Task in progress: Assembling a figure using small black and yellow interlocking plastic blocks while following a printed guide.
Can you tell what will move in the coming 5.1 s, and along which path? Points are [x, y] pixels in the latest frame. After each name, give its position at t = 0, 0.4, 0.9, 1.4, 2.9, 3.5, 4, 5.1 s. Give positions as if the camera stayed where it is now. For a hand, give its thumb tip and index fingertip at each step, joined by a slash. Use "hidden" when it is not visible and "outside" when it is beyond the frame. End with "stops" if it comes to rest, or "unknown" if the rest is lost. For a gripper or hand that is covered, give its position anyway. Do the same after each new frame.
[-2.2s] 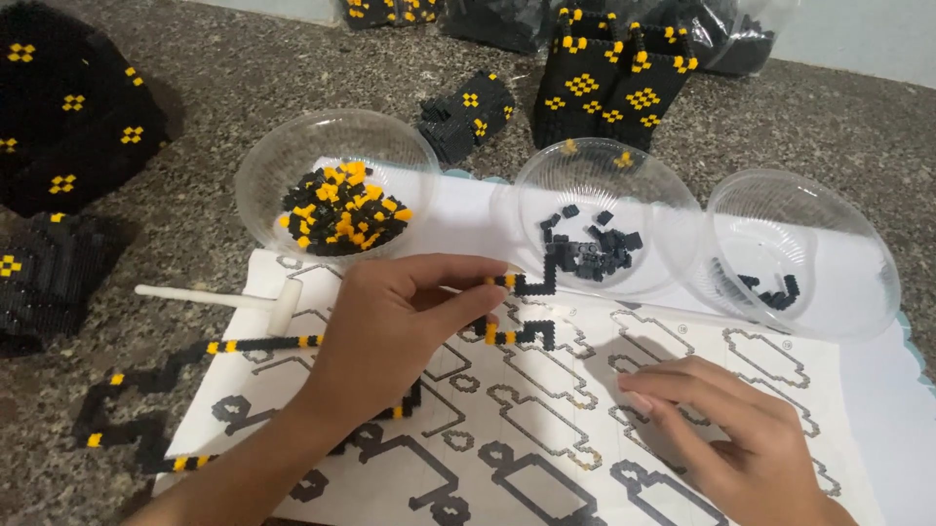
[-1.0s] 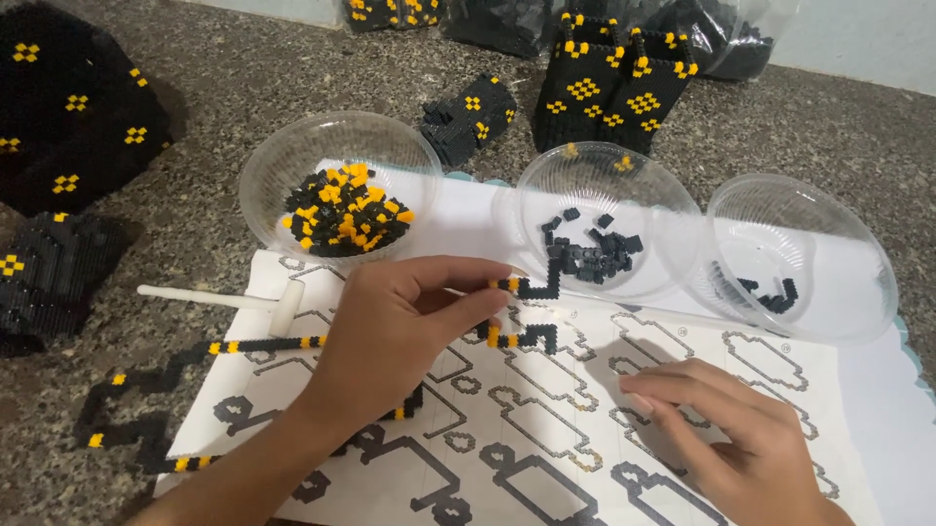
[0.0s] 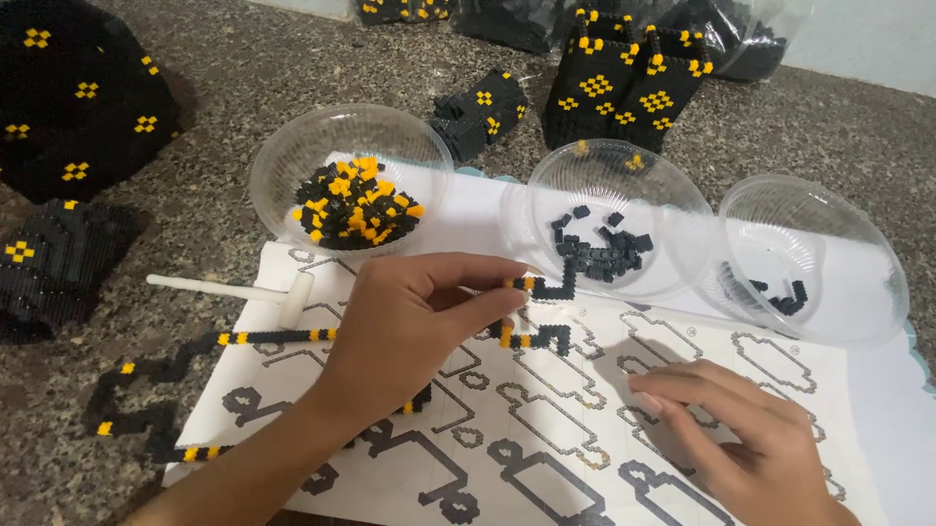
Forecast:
small U-shaped black and yellow block assembly: [529, 307] [530, 307] [530, 308] [531, 308] [466, 225] [500, 248] [523, 274] [491, 263]
left hand: [516, 297]/[523, 273] [519, 298]/[522, 276] [518, 299]/[522, 277] [519, 298]/[523, 277] [464, 234]/[464, 183] [506, 286]/[495, 211] [532, 322]/[515, 244] [512, 309]/[513, 280]
right hand: [659, 405]/[638, 396] [659, 405]/[638, 398] [658, 407]/[638, 399] [657, 406]/[637, 399] [620, 201]/[584, 190] [625, 230]/[596, 227] [594, 362]/[582, 342] [612, 347]/[578, 337]

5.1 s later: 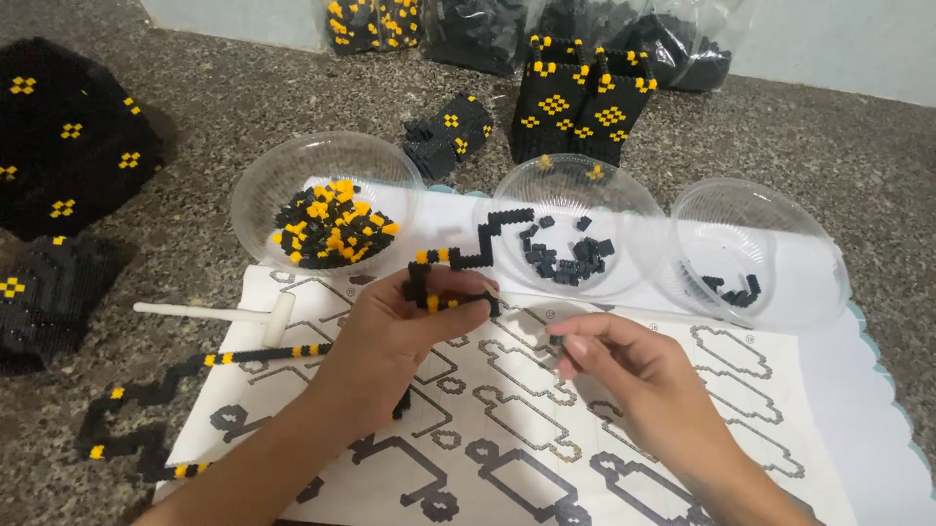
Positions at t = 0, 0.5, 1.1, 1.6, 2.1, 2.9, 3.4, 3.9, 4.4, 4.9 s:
small U-shaped black and yellow block assembly: [456, 272] [470, 279] [486, 300] [493, 299] [496, 299] [496, 298] [496, 304] [482, 371] [551, 378] [541, 366]
small white mallet: [227, 314] [227, 314] [227, 314] [227, 314] [227, 314] [227, 314] [227, 314] [227, 314] [236, 314] [237, 297]
tiny black block: [556, 342] [551, 343] [529, 356] [532, 355] [531, 355] [530, 357] [536, 357] [528, 402] hidden hidden
left hand: [478, 313]/[478, 286] [493, 318]/[492, 300] [518, 341]/[500, 328] [522, 338]/[496, 327] [523, 340]/[496, 327] [526, 337]/[500, 316] [528, 343]/[509, 316] [377, 326]/[383, 305] [207, 333]/[223, 301] [208, 313]/[242, 297]
right hand: [575, 343]/[545, 336] [563, 350]/[538, 334] [542, 371]/[535, 344] [547, 369]/[550, 340] [545, 371]/[548, 344] [546, 367]/[550, 346] [549, 368]/[554, 348] [535, 414]/[532, 397] [598, 430]/[608, 424] [579, 433]/[604, 421]

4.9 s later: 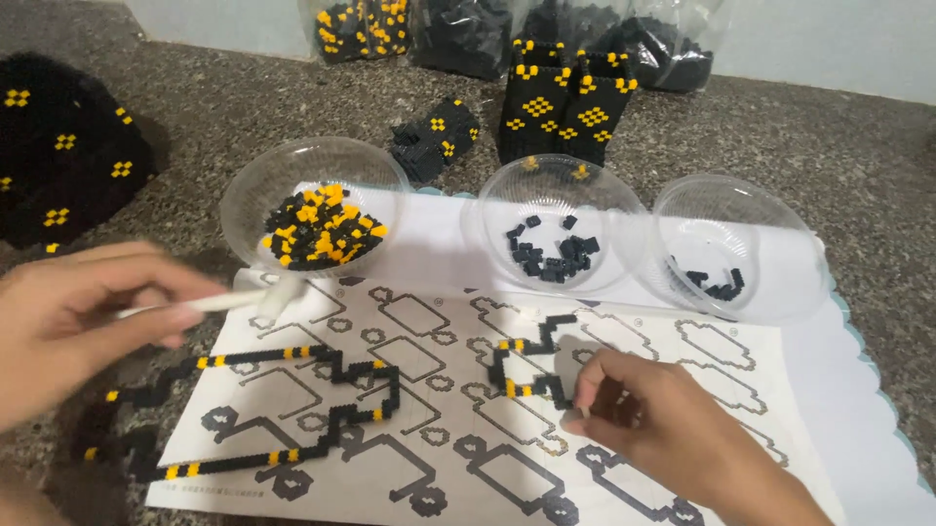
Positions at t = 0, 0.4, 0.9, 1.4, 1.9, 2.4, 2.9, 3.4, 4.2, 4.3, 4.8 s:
small U-shaped black and yellow block assembly: [528, 364] [530, 368] [530, 382] [537, 369] [540, 365] [538, 362] [537, 376] [519, 397] [589, 387] [597, 391] [587, 372]
small white mallet: [225, 301] [482, 270] [527, 354] [528, 390] [534, 401] [535, 401] [518, 339] [529, 369] [498, 301] [481, 283] [508, 313]
left hand: [197, 317]/[231, 300] [459, 290]/[479, 275] [506, 358]/[509, 364] [529, 395]/[509, 400] [532, 403]/[509, 412] [534, 406]/[512, 413] [507, 347]/[497, 350] [521, 370]/[510, 379] [482, 308]/[477, 322] [465, 291]/[464, 305] [491, 323]/[486, 331]
right hand: [566, 429]/[590, 417] [570, 423]/[589, 415] [567, 423]/[587, 422] [575, 420]/[610, 422] [573, 424]/[607, 424] [574, 424]/[608, 420] [588, 374]/[594, 354] [597, 385]/[584, 372] [624, 419]/[632, 402] [625, 426]/[635, 409] [629, 404]/[630, 397]

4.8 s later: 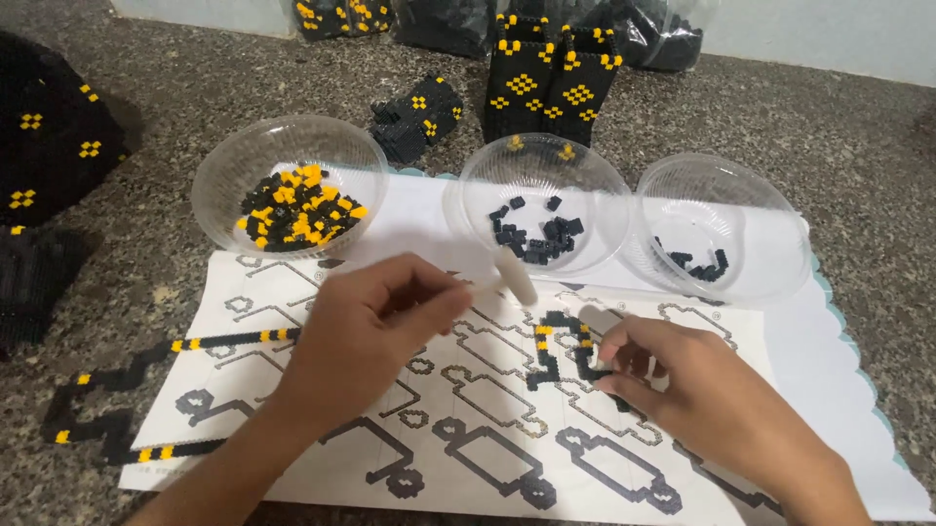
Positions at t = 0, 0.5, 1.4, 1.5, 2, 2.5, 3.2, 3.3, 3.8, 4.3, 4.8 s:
small U-shaped black and yellow block assembly: [566, 352] [554, 345] [554, 336] [557, 339] [561, 373] [557, 376] [555, 376] [555, 377] [556, 389] [517, 381] [456, 256]
small white mallet: [477, 289] [484, 324] [507, 365] [507, 372] [503, 340] [504, 339] [495, 339] [490, 348] [410, 293] [399, 302] [399, 302]
left hand: [465, 302]/[459, 310] [481, 329]/[472, 339] [510, 374]/[492, 382] [511, 370]/[494, 378] [500, 343]/[491, 348] [504, 345]/[494, 353] [492, 349]/[478, 361] [493, 353]/[479, 363] [405, 300]/[400, 295] [498, 374]/[510, 345] [420, 265]/[423, 240]
right hand: [607, 383]/[607, 376] [567, 385]/[557, 381] [566, 379]/[567, 379] [567, 381]/[569, 375] [585, 368]/[585, 356] [578, 376]/[578, 362] [581, 378]/[581, 360] [570, 382]/[578, 359] [572, 387]/[563, 357] [550, 389]/[535, 390] [575, 343]/[572, 324]

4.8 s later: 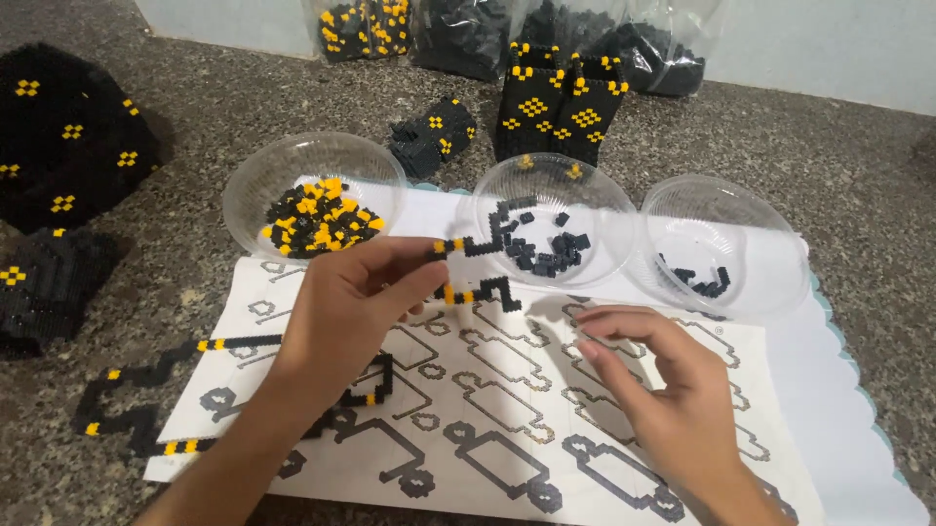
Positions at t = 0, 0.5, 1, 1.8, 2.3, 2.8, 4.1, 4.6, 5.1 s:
small U-shaped black and yellow block assembly: [474, 266] [475, 264] [479, 268] [463, 285] [178, 156] [193, 154] [208, 153] stops
left hand: [441, 274]/[443, 251] [439, 269]/[444, 249] [444, 272]/[452, 257] [440, 275]/[449, 275] [152, 166]/[165, 165] [154, 163]/[172, 164] [172, 165]/[194, 164] stops
right hand: [586, 351]/[583, 333] [584, 350]/[578, 339] [579, 354]/[574, 346] [579, 351]/[573, 345] [398, 220]/[391, 213] [356, 186]/[329, 192] [360, 195]/[343, 192] [347, 181]/[309, 160] [355, 173]/[319, 180]

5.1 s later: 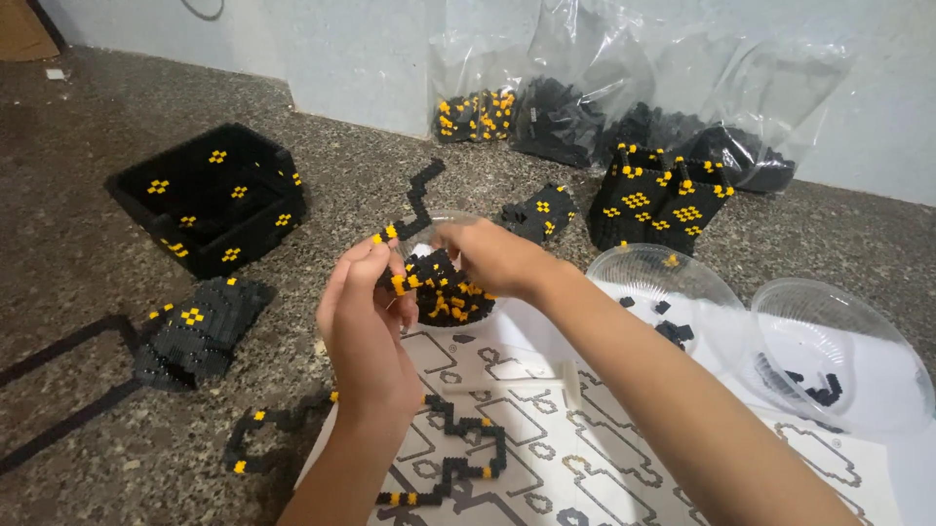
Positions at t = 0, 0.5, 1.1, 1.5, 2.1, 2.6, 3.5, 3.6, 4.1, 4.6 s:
small U-shaped black and yellow block assembly: [405, 243] [408, 242] [406, 241] [406, 242] [454, 261] [558, 333] [596, 419] [615, 405] [617, 383] [620, 386]
left hand: [383, 252]/[392, 252] [384, 252]/[395, 248] [382, 251]/[390, 254] [384, 253]/[393, 255] [428, 263]/[436, 281] [536, 324]/[543, 331] [603, 401]/[609, 382] [608, 404]/[611, 393] [631, 414]/[628, 404] [646, 438]/[628, 408]
right hand: [478, 251]/[443, 254] [479, 268]/[451, 259] [466, 252]/[439, 244] [477, 269]/[468, 271] [484, 262]/[485, 247] [633, 377]/[643, 373] [671, 476]/[647, 459] [646, 475]/[620, 460] [651, 470]/[638, 459] [646, 471]/[639, 457]

